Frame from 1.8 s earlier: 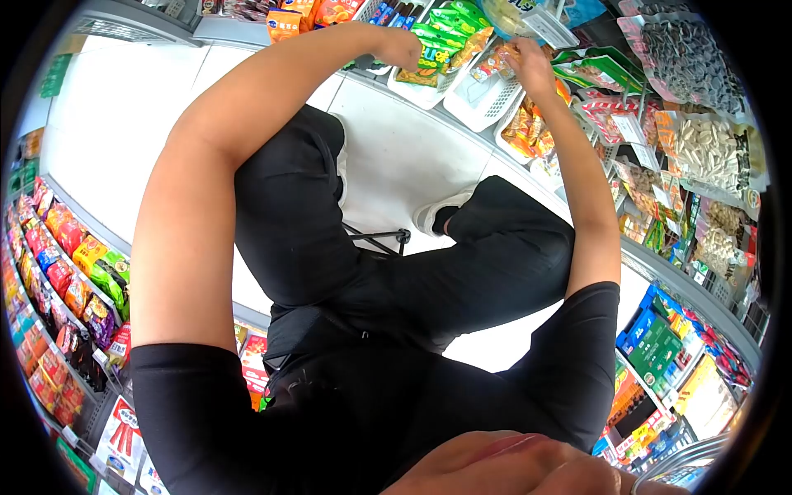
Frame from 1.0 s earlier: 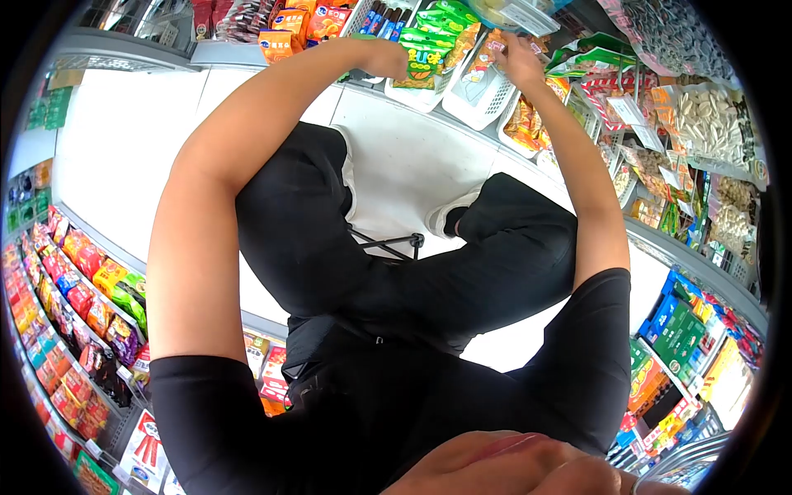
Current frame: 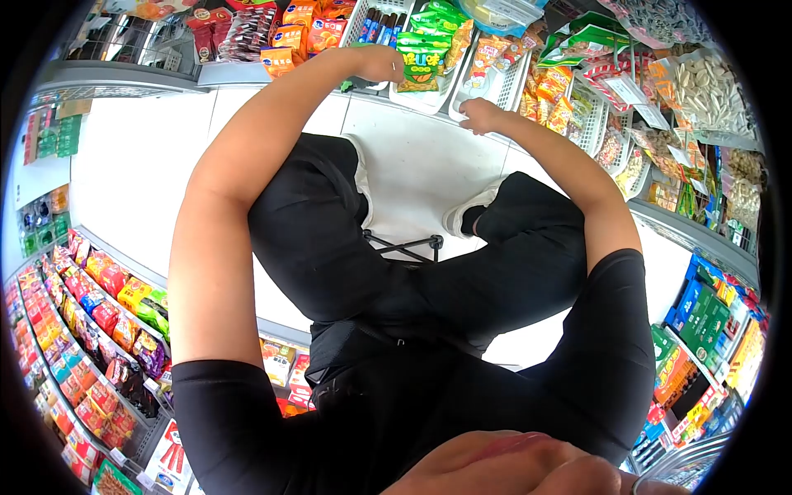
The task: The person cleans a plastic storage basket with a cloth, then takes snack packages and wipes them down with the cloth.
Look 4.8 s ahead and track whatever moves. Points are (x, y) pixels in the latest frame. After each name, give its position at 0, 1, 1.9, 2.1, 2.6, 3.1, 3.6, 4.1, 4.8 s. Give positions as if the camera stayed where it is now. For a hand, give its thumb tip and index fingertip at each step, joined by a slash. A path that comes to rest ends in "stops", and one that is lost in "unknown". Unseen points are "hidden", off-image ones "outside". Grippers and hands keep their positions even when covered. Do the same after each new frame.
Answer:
green and gray cleaning cloth: (355, 82) (356, 84) (358, 84) (358, 84) (358, 84) (356, 84) (357, 83) (366, 51) (354, 83)
slim orange and clear snack packet: (514, 51) (514, 51) (514, 51) (514, 51) (508, 61) (500, 57) (481, 80) (495, 54) hidden
left hand: (401, 80)/(395, 76) (402, 82)/(396, 76) (400, 82)/(393, 75) (400, 82)/(393, 75) (398, 83)/(392, 77) (398, 87)/(390, 79) (398, 89)/(388, 84) (386, 93)/(380, 85) (392, 91)/(383, 81)
right hand: (463, 126)/(463, 114) (474, 132)/(476, 123) (469, 131)/(471, 121) (473, 126)/(476, 116) (482, 62)/(509, 58) (483, 53)/(497, 52) (485, 53)/(496, 58) (484, 35)/(489, 44) (475, 49)/(470, 23)

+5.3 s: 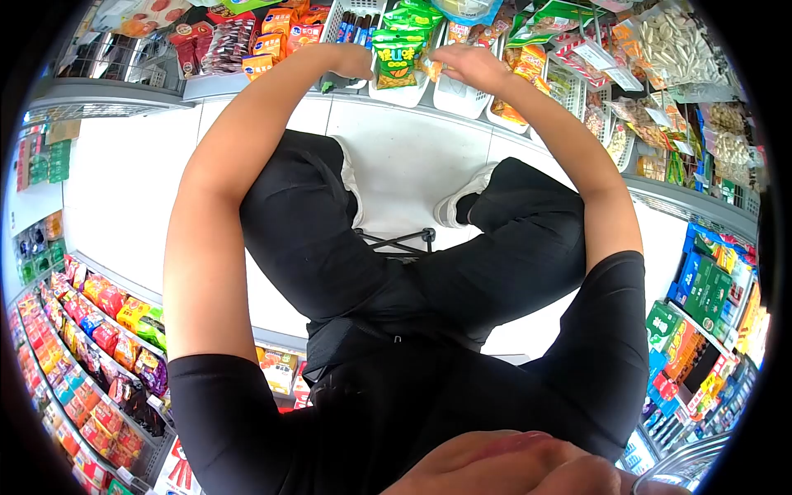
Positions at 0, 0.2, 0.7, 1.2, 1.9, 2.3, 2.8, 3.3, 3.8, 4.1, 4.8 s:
green and gray cleaning cloth: (338, 82) (337, 81) (333, 81) (336, 80) (342, 48) (343, 80) (345, 76) (353, 66) hidden hidden hidden
strip of orange snack packs: (515, 99) (515, 99) (515, 99) (515, 99) (515, 99) (515, 99) (515, 99) (552, 102) (553, 133) (583, 153) (574, 145)
slim orange and clear snack packet: (431, 66) (426, 70) (472, 78) (479, 59) (482, 43) (490, 42) stops
left hand: (370, 82)/(360, 76) (376, 81)/(366, 73) (366, 79)/(351, 74) (371, 87)/(364, 77) (372, 89)/(365, 79) (378, 82)/(368, 76) (381, 61)/(371, 66) (379, 37)/(371, 41) (426, 64)/(416, 67) (464, 61)/(462, 59) (501, 118)/(495, 92)
right hand: (447, 70)/(435, 57) (448, 73)/(438, 63) (483, 66)/(489, 61) (494, 44)/(494, 50) (491, 41)/(494, 43) (466, 74)/(469, 83) (538, 146)/(543, 141) (533, 113)/(537, 82) (558, 113)/(558, 98) (573, 116)/(576, 103) (549, 104)/(539, 91)

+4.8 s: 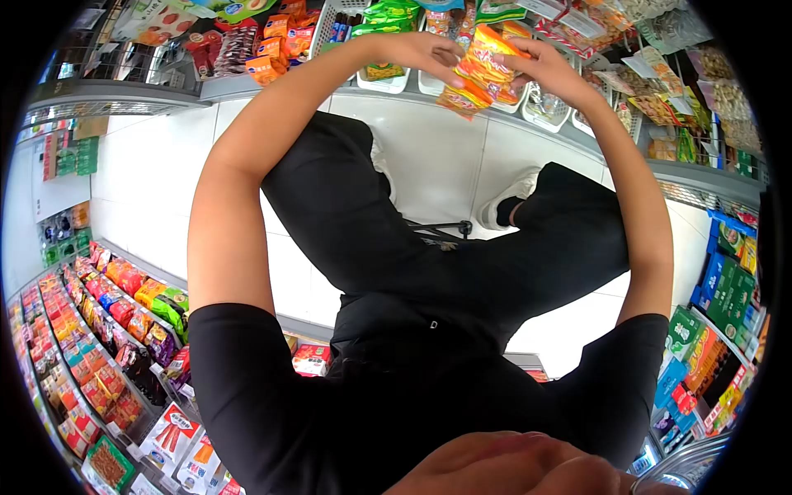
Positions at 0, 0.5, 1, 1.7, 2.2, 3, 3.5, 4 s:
green and gray cleaning cloth: hidden (328, 65) (337, 56) (427, 45) (468, 45) (541, 52) (552, 25) (603, 44)
strip of orange snack packs: (484, 71) (467, 64) (489, 59) (497, 86) (503, 44) (499, 37) (474, 25) (481, 33)
left hand: (456, 83)/(457, 63) (342, 49)/(333, 47) (333, 84)/(341, 73) (405, 37)/(424, 39) (515, 37)/(511, 47) (493, 17)/(509, 29) (472, 6)/(488, 11) (481, 6)/(497, 20)
right hand: (498, 59)/(494, 53) (470, 60)/(474, 45) (490, 54)/(490, 52) (519, 66)/(500, 52) (544, 21)/(522, 25) (557, 26)/(520, 31) (582, 24)/(562, 8) (597, 32)/(596, 9)

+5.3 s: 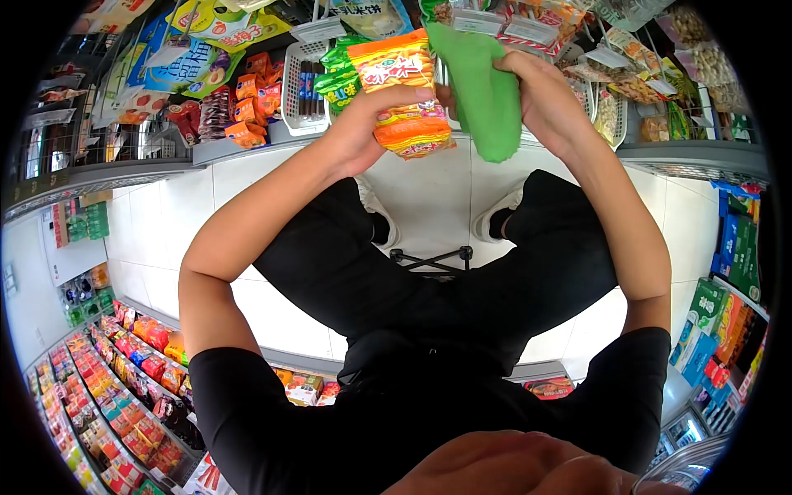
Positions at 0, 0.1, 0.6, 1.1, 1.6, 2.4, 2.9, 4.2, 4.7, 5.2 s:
green and gray cleaning cloth: (483, 89) (481, 90) (492, 86) (481, 94) (498, 89) (472, 89) (452, 81) (472, 91) (428, 132) (464, 118)
strip of orange snack packs: (402, 95) (399, 94) (378, 79) (391, 88) (394, 98) (436, 126) (435, 145) (440, 115) (412, 79) (403, 101)
left hand: (425, 91)/(439, 85) (417, 91)/(431, 85) (393, 73)/(412, 63) (392, 73)/(416, 59) (395, 65)/(420, 67) (440, 123)/(453, 100) (440, 128)/(452, 107) (423, 86)/(451, 90) (398, 80)/(430, 90) (388, 72)/(415, 77)
right hand: (497, 61)/(485, 59) (500, 61)/(484, 58) (526, 45)/(519, 36) (493, 44)/(461, 58) (498, 50)/(477, 68) (472, 92)/(458, 61) (476, 110)/(434, 81) (472, 96)/(447, 62) (460, 131)/(426, 124) (456, 100)/(452, 74)

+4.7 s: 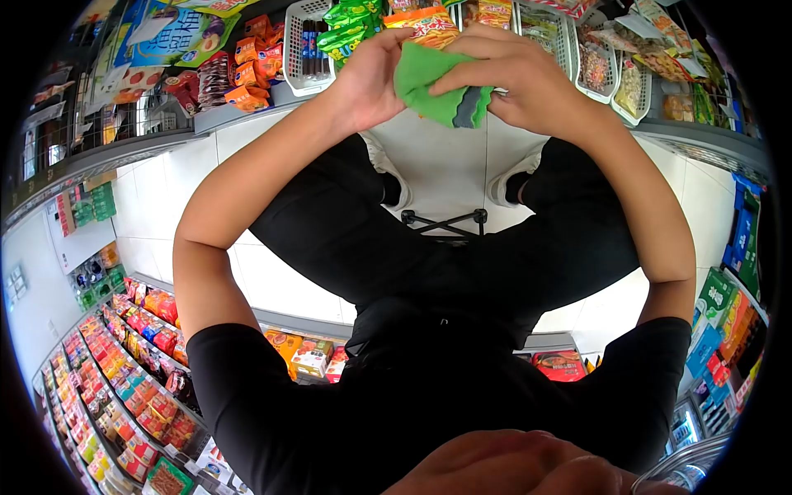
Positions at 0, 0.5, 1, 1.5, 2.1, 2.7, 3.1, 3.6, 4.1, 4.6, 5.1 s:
green and gray cleaning cloth: (443, 87) (485, 73) (472, 48) (477, 64) (466, 57) (463, 54) (494, 56) (510, 58) (492, 51) (487, 33) (444, 104)
strip of orange snack packs: (423, 30) (414, 54) (402, 41) (407, 42) (387, 25) (383, 23) (397, 34) (409, 39) (416, 55) (422, 67) (422, 33)
left hand: (408, 31)/(445, 42) (396, 22)/(427, 29) (411, 31)/(417, 23) (409, 30)/(419, 31) (431, 48)/(441, 43) (423, 39)/(436, 37) (408, 38)/(416, 34) (416, 43)/(424, 40) (400, 60)/(411, 46) (408, 40)/(429, 38) (408, 16)/(448, 29)
right hand: (480, 86)/(441, 77) (476, 52)/(471, 23) (484, 30)/(475, 1) (484, 46)/(482, 46) (454, 61)/(458, 48) (452, 53)/(456, 46) (487, 56)/(488, 52) (499, 62)/(513, 48) (494, 55)/(489, 46) (481, 56)/(478, 37) (463, 89)/(434, 61)

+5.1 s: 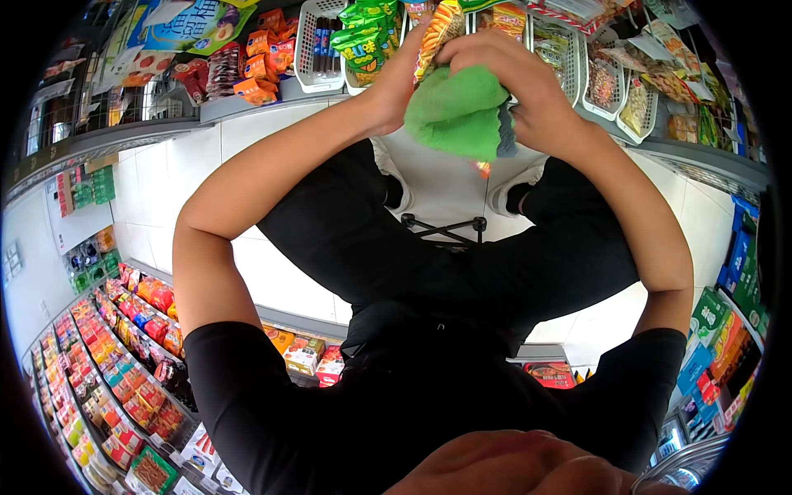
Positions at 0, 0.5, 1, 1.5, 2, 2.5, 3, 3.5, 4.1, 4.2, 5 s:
green and gray cleaning cloth: (458, 111) (436, 82) (506, 43) (481, 48) (499, 50) (506, 51) (516, 50) (520, 51) (476, 85) (481, 67) (492, 68)
strip of orange snack packs: (439, 40) (409, 131) (456, 73) (463, 98) (456, 75) (461, 86) (460, 85) (456, 81) (449, 95) (448, 85) (452, 84)
left hand: (427, 22)/(465, 37) (440, 56)/(457, 62) (465, 72)/(468, 53) (465, 83)/(478, 49) (471, 74)/(475, 42) (473, 82)/(479, 46) (469, 90)/(479, 52) (462, 66)/(468, 49) (420, 23)/(447, 30) (420, 20)/(453, 31) (427, 15)/(457, 26)
right hand: (476, 98)/(452, 68) (478, 84)/(455, 46) (506, 40)/(506, 13) (492, 60)/(484, 15) (502, 50)/(503, 16) (507, 43)/(497, 11) (516, 36)/(510, 12) (522, 37)/(513, 8) (494, 87)/(469, 49) (505, 77)/(477, 39) (484, 54)/(482, 43)

